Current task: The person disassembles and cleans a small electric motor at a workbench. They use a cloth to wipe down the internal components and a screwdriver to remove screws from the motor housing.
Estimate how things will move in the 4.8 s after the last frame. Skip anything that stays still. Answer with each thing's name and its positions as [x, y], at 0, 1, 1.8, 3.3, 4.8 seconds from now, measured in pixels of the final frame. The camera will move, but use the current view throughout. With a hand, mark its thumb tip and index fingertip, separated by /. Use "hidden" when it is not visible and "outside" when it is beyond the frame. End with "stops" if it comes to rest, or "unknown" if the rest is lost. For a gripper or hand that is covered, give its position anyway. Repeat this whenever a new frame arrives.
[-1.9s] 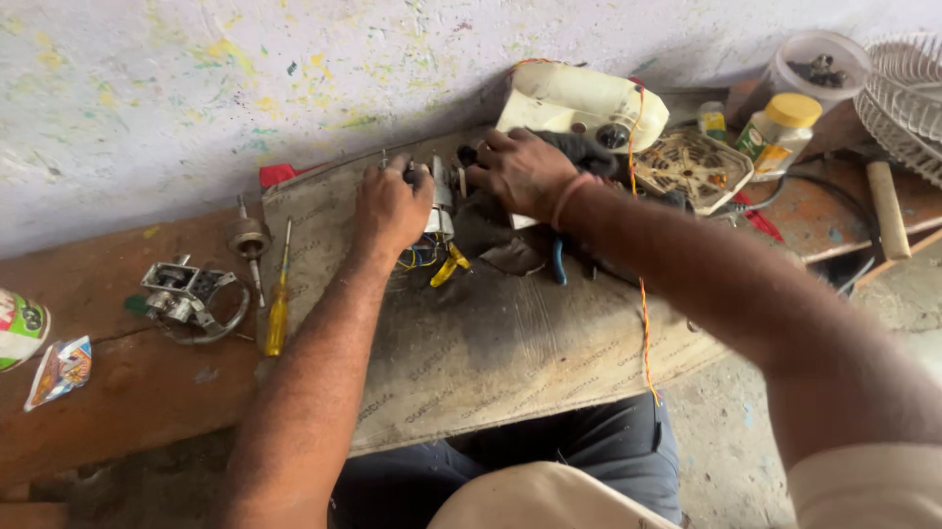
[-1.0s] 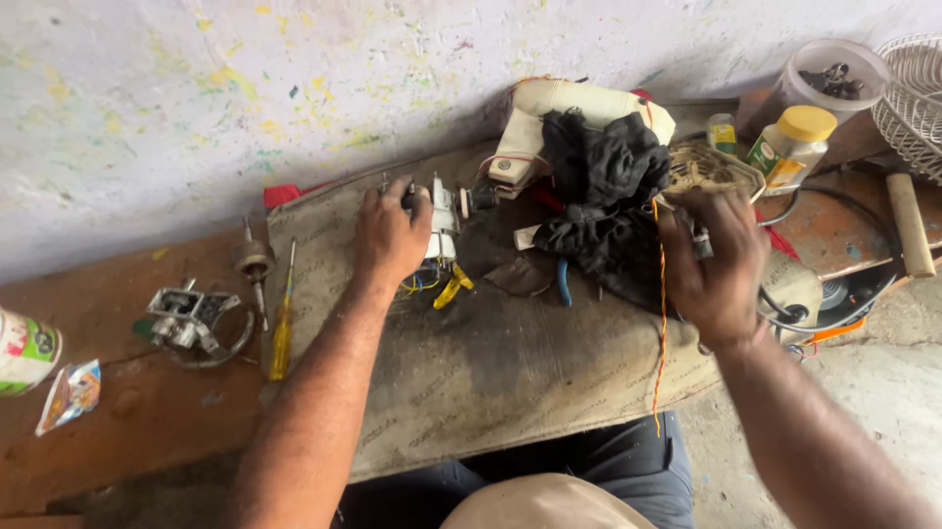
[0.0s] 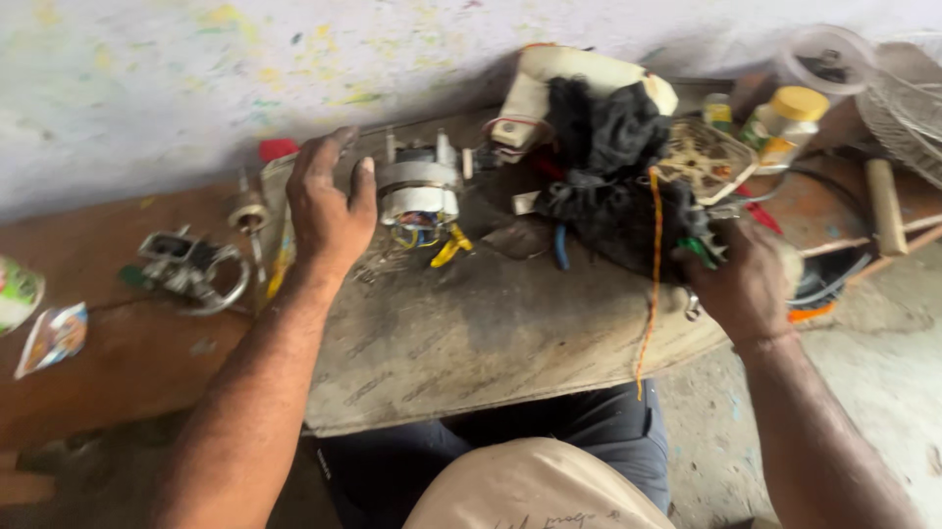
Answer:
yellow-handled screwdriver: [280, 264] [300, 205] [635, 179] [563, 104] [495, 61]
left hand: [363, 162]/[350, 134] [323, 250]/[298, 218] [484, 238]/[476, 244] [462, 182]/[456, 159] [494, 139]/[486, 124]
right hand: [683, 249]/[710, 229] [513, 299]/[512, 266] [553, 204]/[535, 205] [502, 138]/[505, 135] [495, 69]/[511, 26]

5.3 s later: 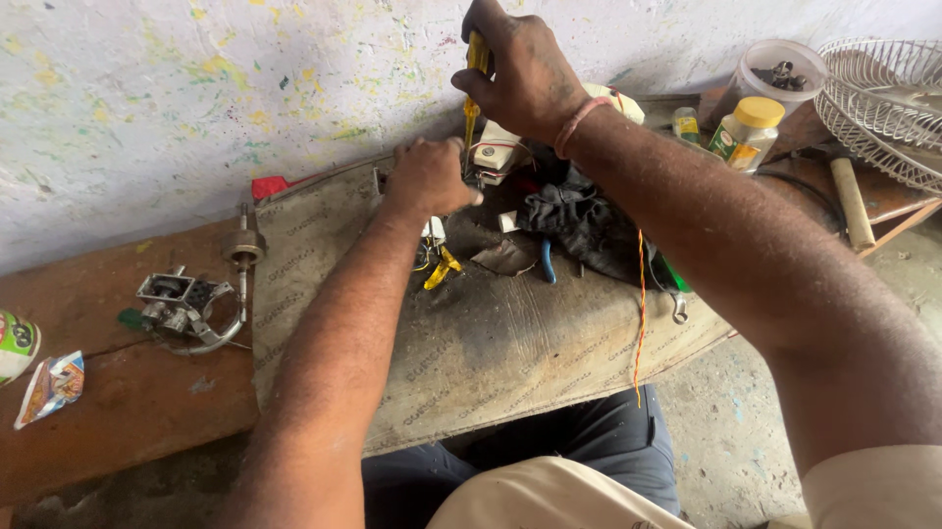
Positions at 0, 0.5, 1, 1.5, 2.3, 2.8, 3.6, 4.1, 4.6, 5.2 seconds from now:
yellow-handled screwdriver: [474, 88] [460, 96] [464, 93] [454, 83] [461, 90] [469, 97] [466, 96] [462, 103] [462, 110] [467, 116]
left hand: [476, 192]/[456, 156] [466, 199]/[445, 172] [466, 199]/[446, 173] [465, 199]/[443, 170] [466, 200]/[444, 173] [466, 201]/[444, 174] [439, 151]/[440, 160] [466, 153]/[465, 156] [457, 149]/[464, 159] [460, 148]/[465, 158]
right hand: [455, 76]/[467, 30] [454, 79]/[440, 35] [451, 77]/[456, 26] [432, 72]/[450, 24] [451, 67]/[450, 20] [456, 70]/[449, 36] [453, 72]/[457, 41] [454, 77]/[446, 49] [453, 80]/[465, 71] [455, 90]/[460, 72]

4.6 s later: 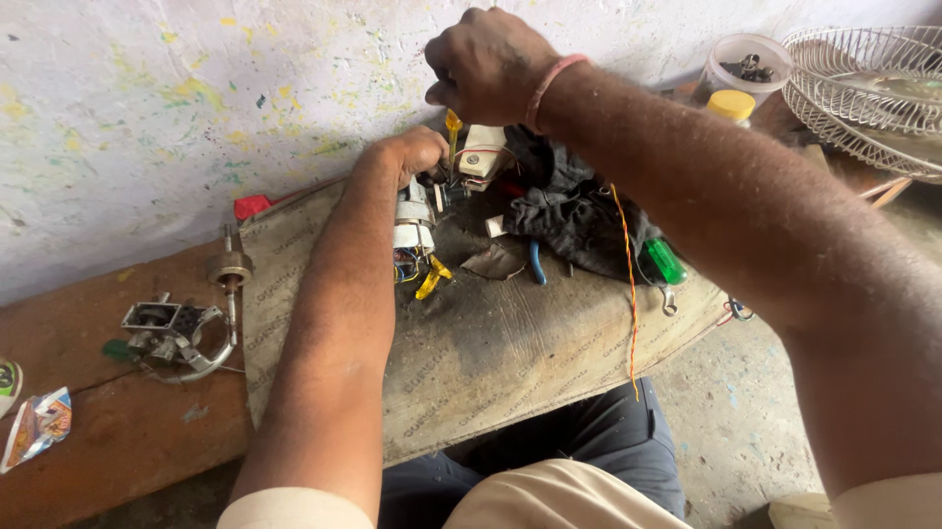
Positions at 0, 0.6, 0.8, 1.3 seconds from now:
right hand: [442, 88]/[453, 78] [445, 97]/[449, 80] [448, 98]/[436, 79] [444, 109]/[463, 92]

